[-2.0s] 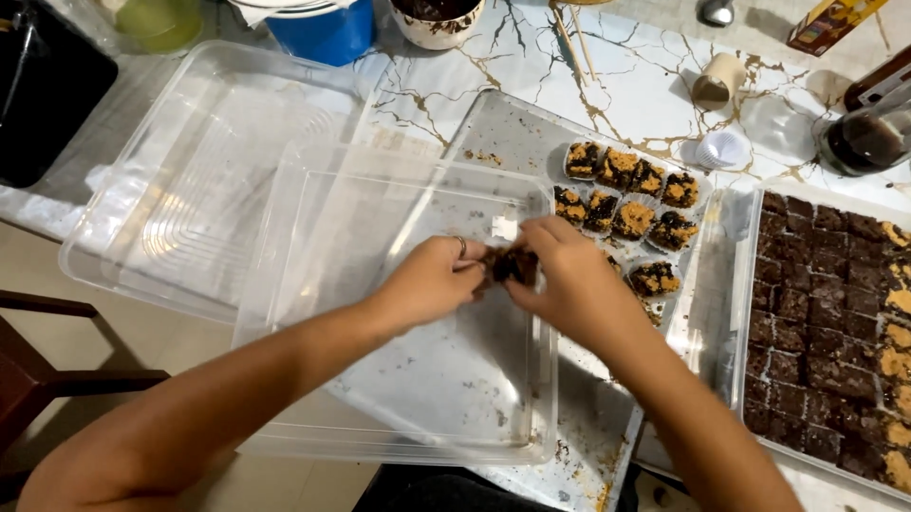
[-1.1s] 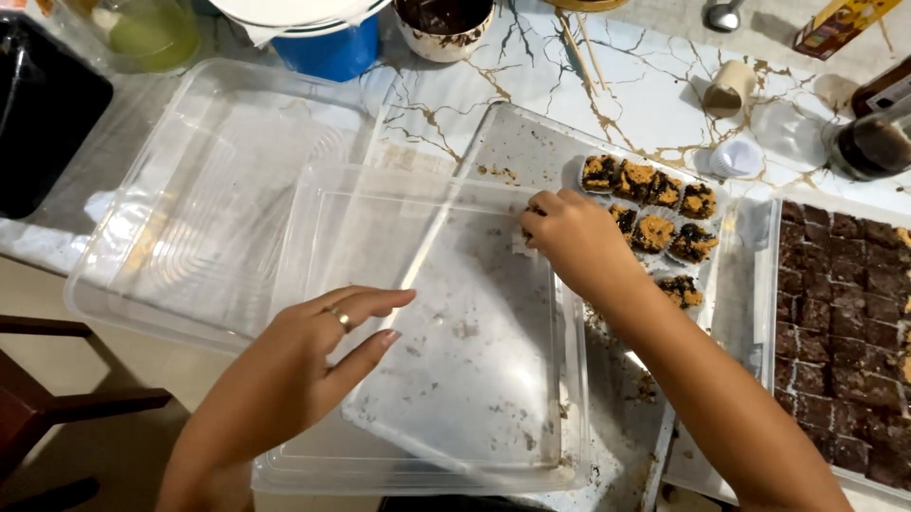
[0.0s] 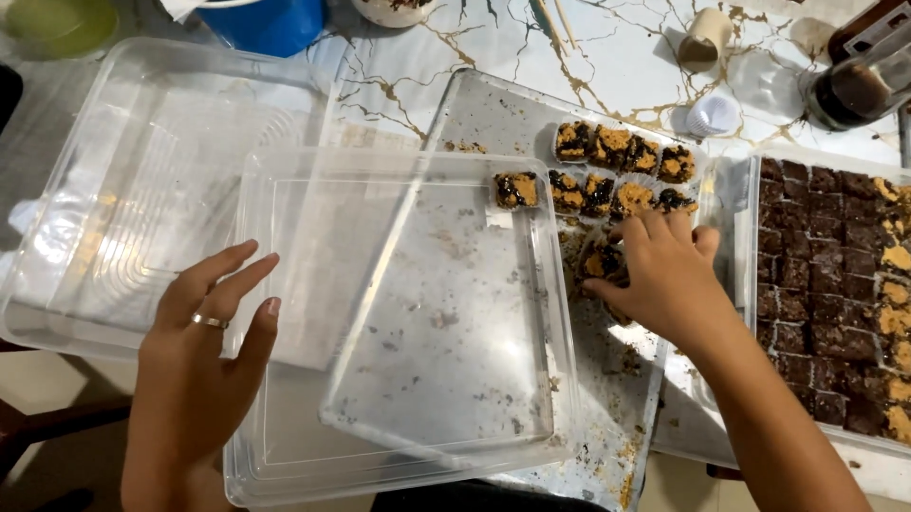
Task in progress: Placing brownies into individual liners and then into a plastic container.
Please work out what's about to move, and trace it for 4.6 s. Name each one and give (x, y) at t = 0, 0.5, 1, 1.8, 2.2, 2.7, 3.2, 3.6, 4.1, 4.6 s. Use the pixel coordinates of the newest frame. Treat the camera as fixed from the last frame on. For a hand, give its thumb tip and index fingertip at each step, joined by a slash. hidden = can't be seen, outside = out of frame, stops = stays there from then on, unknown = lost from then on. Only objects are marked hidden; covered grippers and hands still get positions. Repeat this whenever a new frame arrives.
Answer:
crumb-topped brownie in liner: (602, 260) (605, 233) (569, 228) (512, 220) stops
crumb-topped brownie in liner: (565, 191) (565, 191) (565, 191) (565, 191) (565, 191) (572, 198) (542, 218) (510, 260) stops
left hand: (277, 306)/(272, 264) (285, 310)/(281, 266) (286, 315)/(282, 270) (256, 301)/(234, 238) (234, 300)/(218, 232) (224, 304)/(203, 234) (221, 302)/(206, 237) stops
right hand: (588, 291)/(625, 229) (595, 264)/(593, 214) (516, 240)/(486, 226) (600, 193)/(592, 163) (567, 234)/(582, 168) (575, 234)/(569, 178) (553, 253)/(535, 200) (521, 289)/(499, 248) (560, 253)/(563, 188) (591, 243)/(609, 173)

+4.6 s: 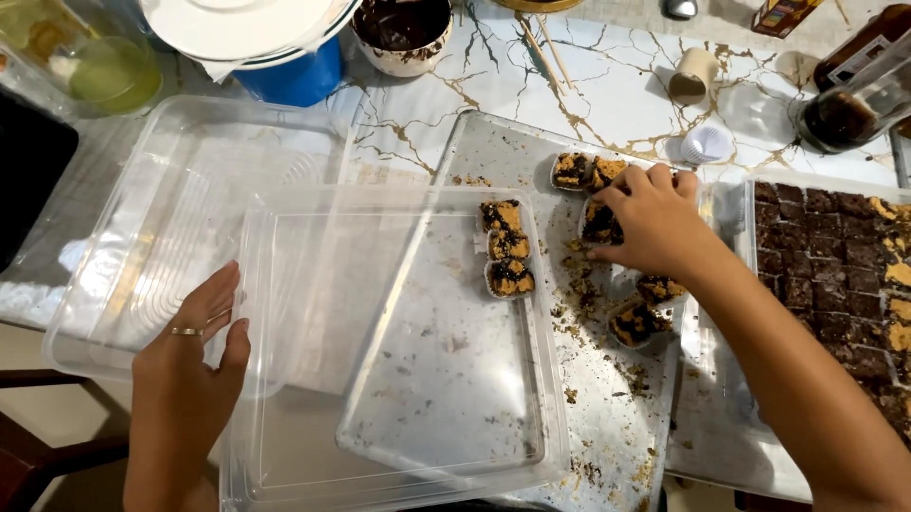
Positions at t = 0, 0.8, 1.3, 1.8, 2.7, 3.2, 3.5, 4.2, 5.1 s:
crumb-topped brownie in liner: (601, 222) (606, 220) (551, 270) (508, 309) (516, 306) stops
crumb-topped brownie in liner: (639, 323) (639, 323) hidden hidden (630, 319) (519, 352) (518, 337) stops
crumb-topped brownie in liner: (660, 289) (660, 289) (660, 289) (660, 289) (660, 289) (660, 289) (660, 289) (663, 283) (520, 399)
right hand: (592, 263)/(606, 196) (595, 254)/(587, 209) (531, 325)/(503, 325) (527, 335)/(507, 305) (644, 345)/(614, 298) (537, 374)/(526, 333) (544, 358)/(538, 317) (696, 296)/(644, 243) (534, 428)/(512, 378)

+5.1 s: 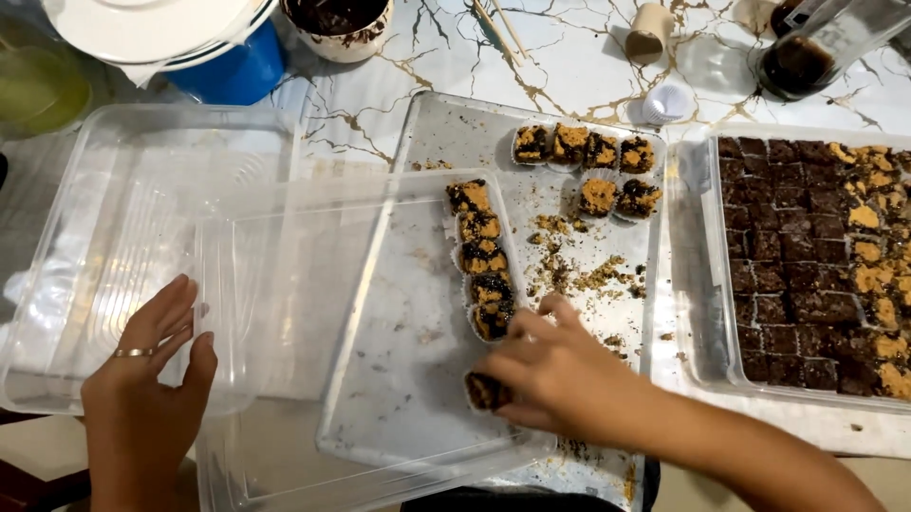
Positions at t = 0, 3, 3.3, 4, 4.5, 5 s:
crumb-topped brownie in liner: (488, 390) (566, 371) stops
crumb-topped brownie in liner: (598, 196) (598, 196) (598, 196) (598, 196) (598, 196) (578, 267)
right hand: (508, 416)/(481, 369) (605, 334)/(637, 320) (614, 337)/(644, 318) (626, 328)/(657, 307) (659, 238)/(653, 188) (620, 187)/(576, 173)

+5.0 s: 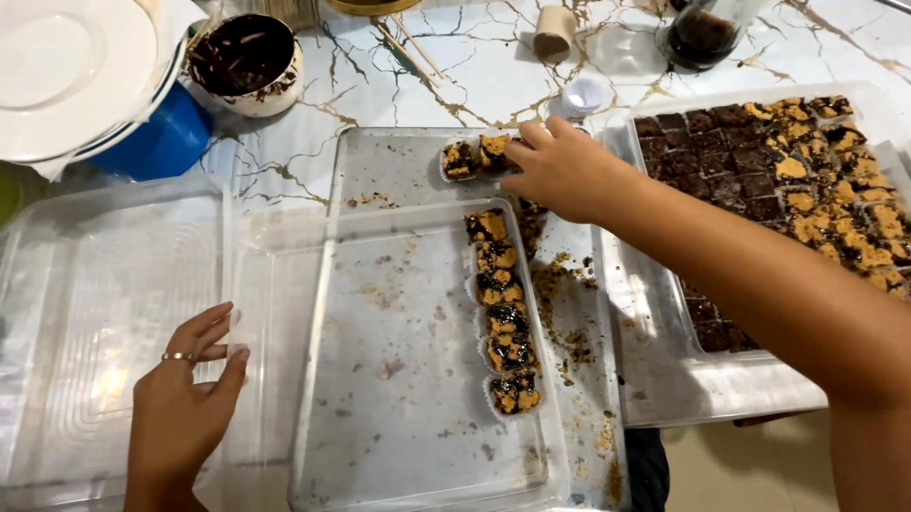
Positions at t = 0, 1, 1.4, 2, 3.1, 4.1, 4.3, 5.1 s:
crumb-topped brownie in liner: (524, 280) (492, 453) (521, 439) hidden (535, 416) stops
crumb-topped brownie in liner: (567, 190) (567, 190) (567, 190) (567, 190) (567, 190) (587, 219) (588, 225) (528, 472)
right hand: (548, 189)/(504, 182) (505, 493)/(506, 429) (533, 480)/(543, 423) (532, 468)/(489, 398) (553, 264)/(550, 232) (582, 252)/(592, 198) (592, 259)/(587, 219) (533, 497)/(512, 462)

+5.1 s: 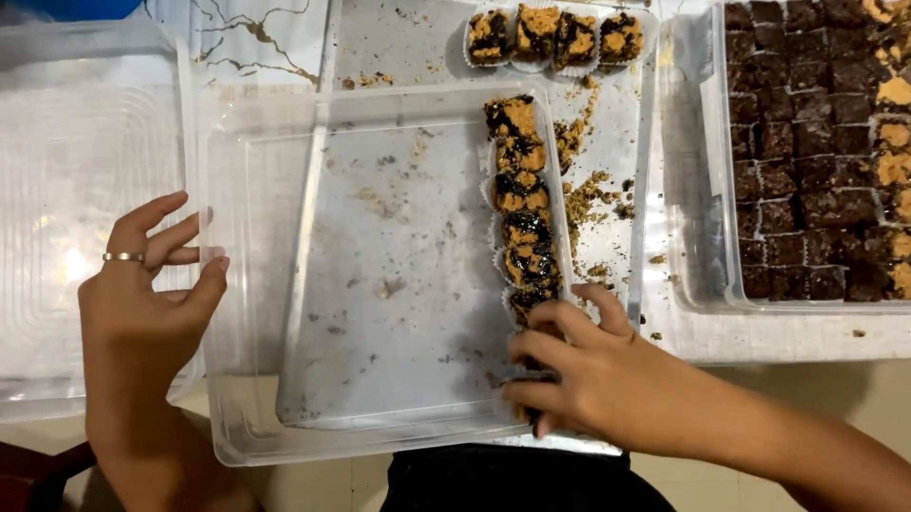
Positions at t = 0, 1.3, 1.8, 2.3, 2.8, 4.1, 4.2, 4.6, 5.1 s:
crumb-topped brownie in liner: (621, 38) (634, 12) (442, 117) (461, 119) (453, 118) stops
crumb-topped brownie in liner: (575, 40) (575, 40) (575, 40) (575, 40) (573, 26) (450, 178) (456, 174) (464, 173) (464, 170)
left hand: (222, 259)/(179, 201) (215, 261)/(173, 201) (208, 262)/(167, 198) (209, 264)/(166, 198) (210, 267)/(167, 201) (204, 273)/(160, 203) stops
right hand: (538, 431)/(517, 394) (632, 47)/outside (454, 148)/(424, 100) (464, 136)/(444, 75) (578, 90)/outside (454, 204)/(436, 158) (466, 198)/(442, 160) (470, 204)/(437, 163) (473, 203)/(472, 196)

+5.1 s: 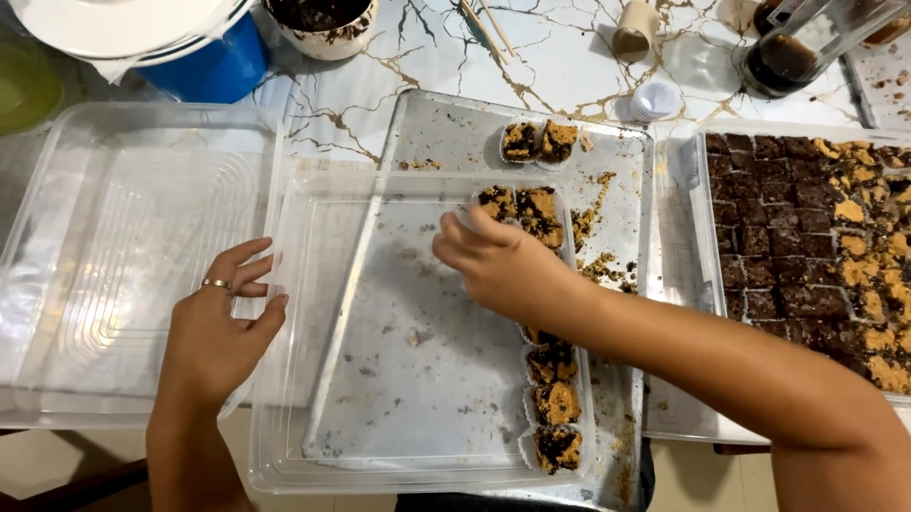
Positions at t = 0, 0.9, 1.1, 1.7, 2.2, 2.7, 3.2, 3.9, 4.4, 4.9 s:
right hand: (506, 267)/(506, 261) (615, 208)/(624, 193) (615, 196)/(607, 184) (613, 190)/(606, 178) (604, 201)/(607, 192) (600, 200)/(611, 193) (604, 215)/(648, 118) (647, 155)/(632, 105) (606, 139)/(611, 129) (580, 168)/(538, 111)

